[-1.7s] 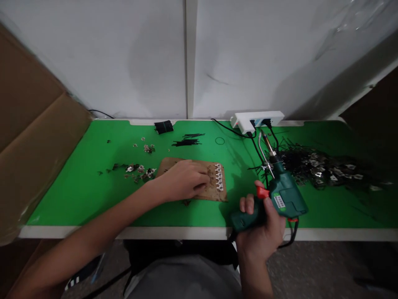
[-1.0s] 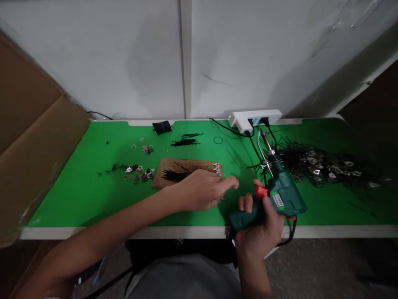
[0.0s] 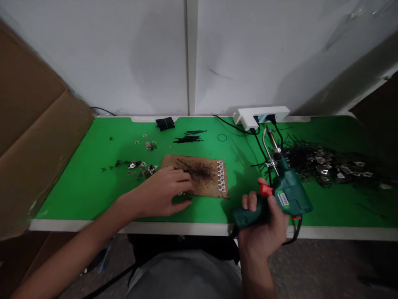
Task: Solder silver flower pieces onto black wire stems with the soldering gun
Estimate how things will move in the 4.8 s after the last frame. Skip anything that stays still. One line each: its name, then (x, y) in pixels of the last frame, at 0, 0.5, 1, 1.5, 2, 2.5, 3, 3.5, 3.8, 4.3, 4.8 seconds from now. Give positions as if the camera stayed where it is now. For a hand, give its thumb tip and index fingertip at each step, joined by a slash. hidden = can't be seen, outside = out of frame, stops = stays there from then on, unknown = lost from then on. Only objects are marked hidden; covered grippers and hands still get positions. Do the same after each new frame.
left hand: (189, 197)/(190, 194) (191, 200)/(189, 200) (185, 200)/(188, 198) (183, 200)/(186, 200) (198, 198)/(196, 202) (208, 194)/(209, 190) (208, 190)/(206, 193) (209, 190)/(209, 191) (219, 196)/(214, 194) (225, 196)/(218, 195) (225, 197)/(219, 194)

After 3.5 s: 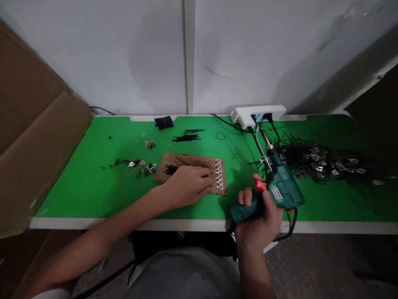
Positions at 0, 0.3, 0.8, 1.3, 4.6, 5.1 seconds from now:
left hand: (207, 187)/(207, 188) (217, 192)/(212, 191) (223, 193)/(216, 192) (223, 193)/(217, 191) (211, 193)/(207, 194) (211, 193)/(208, 195)

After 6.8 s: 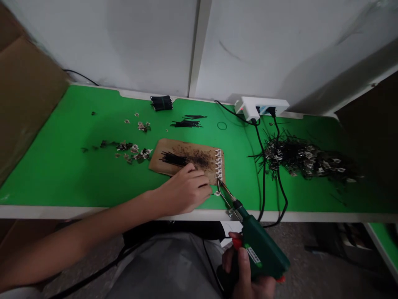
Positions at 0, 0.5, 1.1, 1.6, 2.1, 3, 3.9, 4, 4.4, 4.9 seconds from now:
green soldering gun: (259, 243) (264, 237) (265, 236) (266, 236) (264, 236) (257, 240) (265, 242) (262, 238) (261, 229) (265, 227)
silver flower piece: (219, 177) (219, 177) (219, 177) (219, 177) (219, 177) (219, 177) (217, 187) (217, 189) stops
black wire stem: (212, 194) (203, 195) stops
black wire stem: hidden hidden hidden (212, 177) (212, 177) (212, 177) (213, 187) (212, 189) (204, 189) (204, 189)
left hand: (211, 194)/(205, 195) (184, 161)/(180, 162) (195, 169)/(191, 171) (206, 177)/(205, 181) (208, 178)/(206, 183) (207, 177)/(204, 184) (206, 188)/(205, 192) (204, 189)/(203, 194) (191, 164)/(187, 166) (181, 158)/(175, 162)
right hand: (241, 243)/(234, 240) (247, 238)/(241, 240) (248, 237)/(241, 242) (247, 240)/(243, 246) (246, 238)/(242, 241) (239, 238)/(235, 238) (246, 239)/(241, 238) (244, 236)/(239, 234) (244, 230)/(238, 231) (248, 230)/(244, 235)

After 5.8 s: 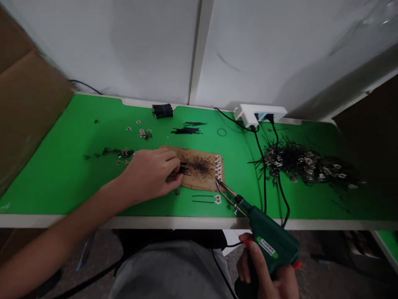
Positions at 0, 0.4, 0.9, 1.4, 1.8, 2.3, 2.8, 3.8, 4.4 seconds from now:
green soldering gun: (268, 235) (268, 237) (263, 239) (264, 240) (264, 239) (264, 239) (259, 244) (261, 233) (261, 231)
silver flower piece: (218, 177) (218, 177) (218, 177) (218, 177) (218, 177) (218, 177) (218, 177) (216, 195) (216, 194)
black wire stem: hidden hidden hidden (212, 178) (213, 178) (213, 178) (212, 178) (209, 192) (203, 191)
left hand: (179, 172)/(172, 172) (169, 173)/(167, 177) (171, 170)/(172, 175) (205, 180)/(201, 183) (206, 180)/(202, 184) (204, 179)/(201, 185) (203, 179)/(200, 185) (206, 191)/(200, 192) (181, 169)/(176, 174)
right hand: (248, 239)/(243, 240) (249, 239)/(246, 246) (244, 241)/(239, 238) (245, 238)/(240, 242) (245, 240)/(242, 244) (245, 240)/(239, 244) (239, 243)/(234, 240) (242, 234)/(240, 241) (244, 233)/(243, 243)

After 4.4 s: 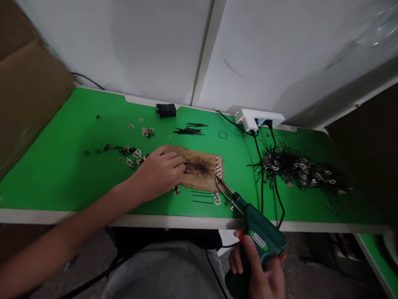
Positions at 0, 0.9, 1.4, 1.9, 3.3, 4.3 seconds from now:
green soldering gun: (259, 232) (259, 232) (258, 232) (258, 233) (265, 223) (263, 223)
black wire stem: hidden (214, 171) (214, 172) (215, 172) (203, 192) (203, 192)
left hand: (184, 169)/(178, 173) (209, 176)/(207, 180) (209, 176)/(208, 180) (211, 176)/(209, 179) (177, 165)/(176, 166) (207, 172)/(203, 175)
right hand: (243, 234)/(241, 244) (244, 235)/(243, 250) (243, 234)/(240, 244) (238, 235)/(235, 239) (247, 224)/(247, 234) (245, 225)/(244, 241)

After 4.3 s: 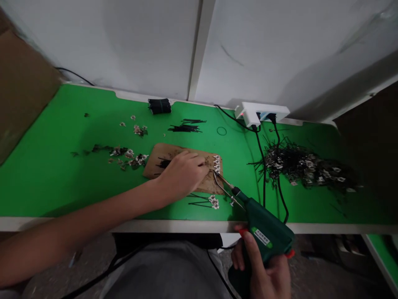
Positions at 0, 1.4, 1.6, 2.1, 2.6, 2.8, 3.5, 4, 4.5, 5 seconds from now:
green soldering gun: (264, 228) (264, 240) (276, 230) (262, 223) (261, 220) (259, 221) (258, 222) (257, 222) (256, 222) (261, 233)
silver flower piece: (217, 169) (217, 169) (217, 169) (209, 199) stops
black wire stem: (211, 169) (211, 170) (211, 170) (204, 199) (193, 199) stops
left hand: (204, 172)/(200, 175) (205, 172)/(202, 176) (205, 172)/(202, 175) (201, 196)/(197, 199) (171, 168)/(169, 172) (172, 166)/(167, 171) (191, 168)/(192, 168) (207, 167)/(205, 169) stops
right hand: (244, 229)/(243, 246) (245, 236)/(241, 233) (257, 230)/(250, 223) (247, 223)/(238, 222) (245, 222)/(240, 227) (244, 222)/(241, 234) (244, 224)/(236, 228) (243, 224)/(233, 221) (243, 224)/(236, 227) (244, 230)/(237, 225)

